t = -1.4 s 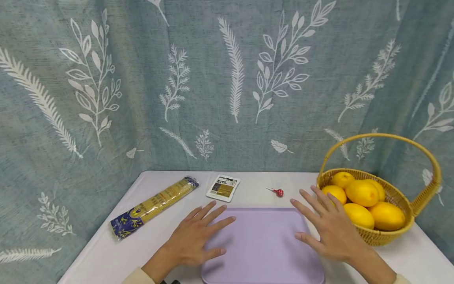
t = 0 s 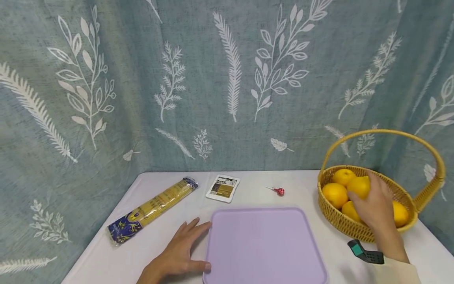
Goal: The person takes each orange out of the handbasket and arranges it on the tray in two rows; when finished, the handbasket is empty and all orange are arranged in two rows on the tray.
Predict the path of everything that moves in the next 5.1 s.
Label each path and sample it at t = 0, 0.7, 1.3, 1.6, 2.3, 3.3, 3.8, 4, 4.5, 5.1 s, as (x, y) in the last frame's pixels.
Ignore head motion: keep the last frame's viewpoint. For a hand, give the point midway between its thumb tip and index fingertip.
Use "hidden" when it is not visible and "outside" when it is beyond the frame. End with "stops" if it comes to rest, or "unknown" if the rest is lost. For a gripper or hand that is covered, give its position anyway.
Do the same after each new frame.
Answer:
orange: (360, 188) (361, 188) (363, 185) (355, 178) (304, 178) (238, 205) (224, 215) (223, 214) (220, 215) (226, 214)
right hand: (346, 179) (347, 184) (354, 181) (345, 176) (294, 171) (226, 194) (215, 206) (215, 206) (212, 210) (219, 208)

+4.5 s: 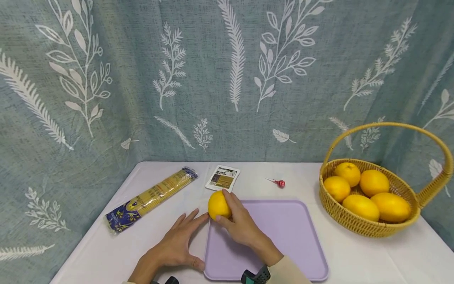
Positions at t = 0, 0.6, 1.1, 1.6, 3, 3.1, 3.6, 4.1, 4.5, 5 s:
orange: (361, 208) (361, 208) (361, 208) (361, 208) (361, 208) (361, 208) (361, 208) (361, 208) (361, 208) (352, 201)
right hand: (212, 200) (219, 198) (215, 201) (214, 200) (224, 194) (228, 190) (269, 172) (311, 172) (339, 180) (336, 191)

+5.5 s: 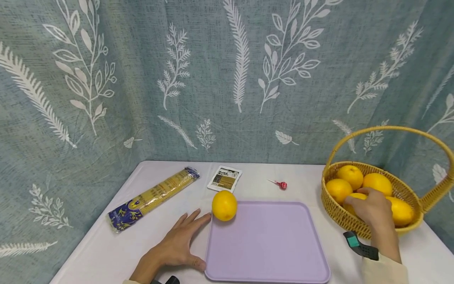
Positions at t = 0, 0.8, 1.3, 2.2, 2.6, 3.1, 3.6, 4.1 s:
orange: (356, 203) (339, 187) (305, 189) (266, 205) (262, 206) (261, 205) (257, 206) (257, 205)
right hand: (342, 193) (326, 171) (292, 171) (254, 190) stops

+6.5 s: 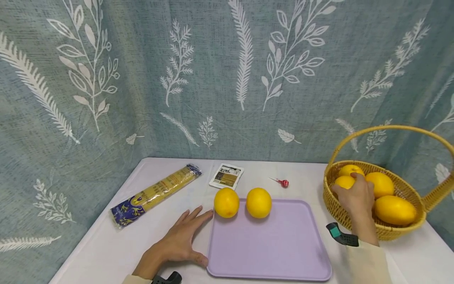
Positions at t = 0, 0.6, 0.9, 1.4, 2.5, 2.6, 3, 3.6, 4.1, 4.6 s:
orange: (345, 186) (340, 179) (324, 180) (305, 194) (301, 203) stops
right hand: (332, 179) (325, 167) (310, 169) (290, 183) (287, 183) (288, 182) (316, 172) (365, 184) (355, 191) (354, 189)

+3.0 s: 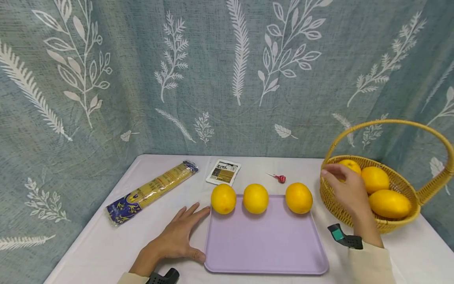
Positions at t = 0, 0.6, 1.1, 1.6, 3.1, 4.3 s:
orange: hidden hidden (364, 197) (361, 194) (271, 197) (217, 246)
right hand: (312, 167) (361, 178) (351, 185) (350, 183) (258, 183) (207, 232)

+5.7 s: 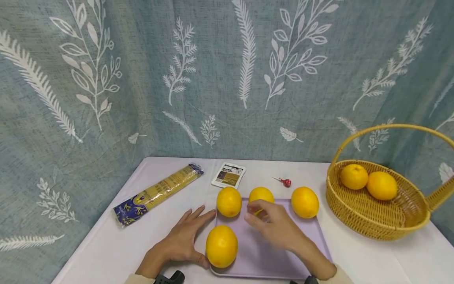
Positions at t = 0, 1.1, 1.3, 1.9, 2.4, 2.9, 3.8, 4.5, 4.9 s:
orange: (354, 177) (354, 177) (354, 177) (351, 176) (347, 177) (347, 175) (345, 170) (324, 185) (309, 200)
right hand: (237, 208) (332, 163) (340, 160) (336, 165) (329, 168) (330, 171) (328, 163) (313, 174) (296, 189)

